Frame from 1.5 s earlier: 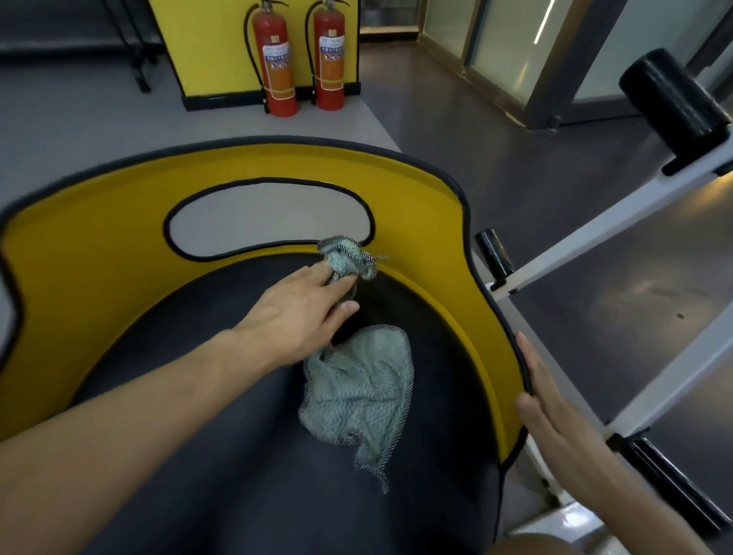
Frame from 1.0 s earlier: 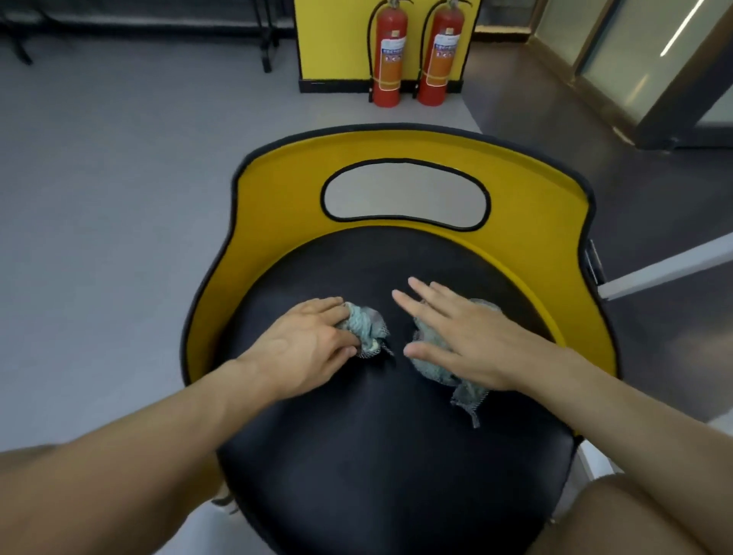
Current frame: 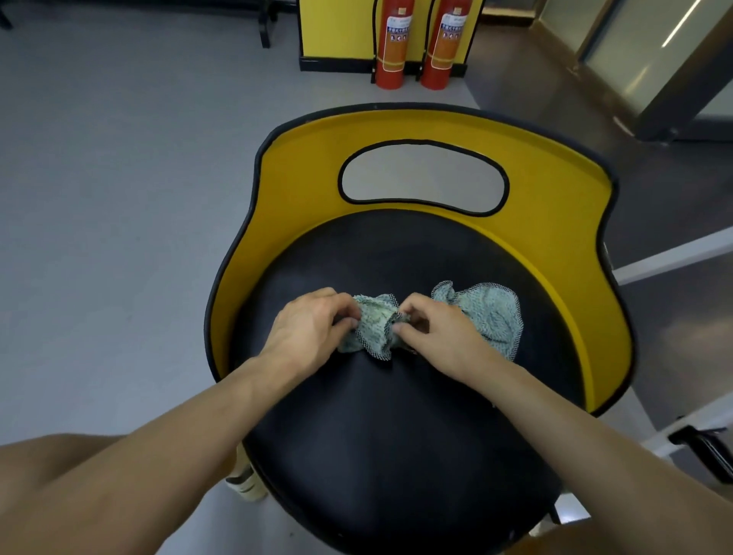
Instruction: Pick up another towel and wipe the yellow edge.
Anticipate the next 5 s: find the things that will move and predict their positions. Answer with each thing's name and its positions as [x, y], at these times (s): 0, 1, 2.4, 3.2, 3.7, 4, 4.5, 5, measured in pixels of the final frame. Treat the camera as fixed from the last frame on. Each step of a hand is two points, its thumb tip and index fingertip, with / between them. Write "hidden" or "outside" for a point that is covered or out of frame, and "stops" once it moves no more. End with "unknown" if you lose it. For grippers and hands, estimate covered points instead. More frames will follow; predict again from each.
green woven towel: [376, 324] [386, 239] [375, 342] [372, 311] [383, 310] [371, 309] [361, 302] [312, 305]
left hand: [353, 319]/[357, 315] [311, 176]/[315, 181] [292, 381]/[292, 378] [337, 298]/[356, 280] [384, 327]/[383, 299] [432, 351]/[425, 352] [343, 287]/[346, 289] [298, 323]/[307, 305]
right hand: [393, 325]/[402, 324] [432, 192]/[423, 192] [435, 402]/[430, 406] [391, 305]/[391, 272] [403, 300]/[397, 268] [433, 302]/[425, 268] [377, 303]/[386, 248] [319, 272]/[325, 260]

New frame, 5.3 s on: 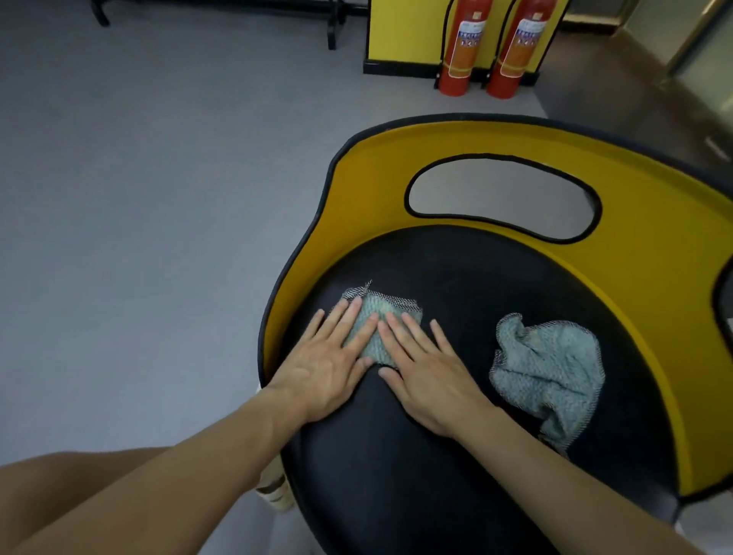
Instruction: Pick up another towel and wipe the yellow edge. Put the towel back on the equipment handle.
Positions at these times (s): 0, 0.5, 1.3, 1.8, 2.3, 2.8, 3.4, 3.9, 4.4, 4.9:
green woven towel: [378, 323] [381, 328] outside hidden hidden hidden hidden hidden hidden hidden
green woven towel: [550, 374] [550, 374] [550, 374] [550, 374] [550, 374] [550, 374] [550, 374] [531, 382] [532, 339] [520, 189]
left hand: [371, 356]/[374, 309] [340, 373]/[351, 342] [701, 265]/[713, 234] outside outside outside outside/[730, 334] [511, 319]/[505, 297] [483, 269]/[488, 265] [469, 174]/[475, 175]
right hand: [383, 363]/[383, 318] [402, 365]/[395, 335] outside outside unknown

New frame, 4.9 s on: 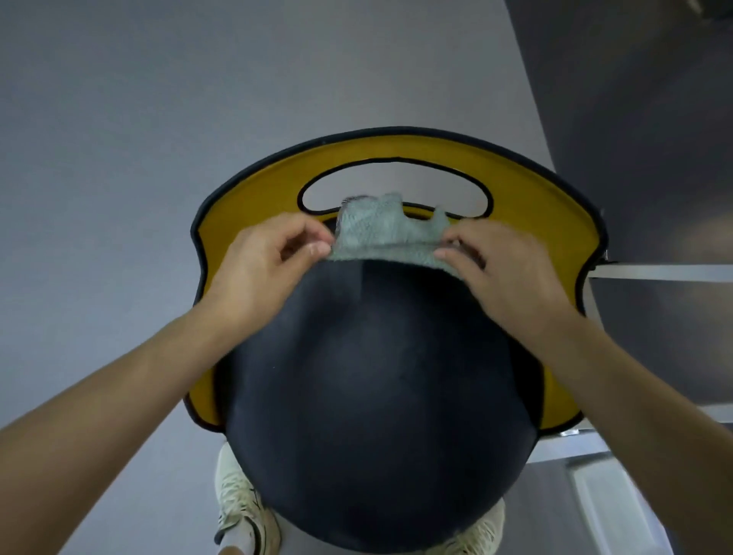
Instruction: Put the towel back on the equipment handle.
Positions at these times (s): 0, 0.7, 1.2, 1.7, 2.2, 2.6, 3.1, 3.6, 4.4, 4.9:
green woven towel: [387, 235] [374, 369] [374, 351] [378, 350] [369, 348] [358, 343] [333, 351] [343, 344] [394, 357] outside
left hand: [324, 246]/[332, 244] [313, 388]/[312, 387] [343, 360]/[357, 326] [354, 372]/[364, 331] [427, 387]/[423, 380] [377, 365]/[377, 366] [298, 382]/[297, 379] [336, 385]/[339, 340] [373, 365]/[390, 344] outside
right hand: [439, 248]/[442, 247] [428, 392]/[423, 390] [394, 354]/[395, 314] [403, 386]/[408, 342] [454, 368]/[430, 323] [421, 350]/[413, 338] [327, 331]/[325, 303] [356, 380]/[359, 336] [419, 361]/[411, 350] outside

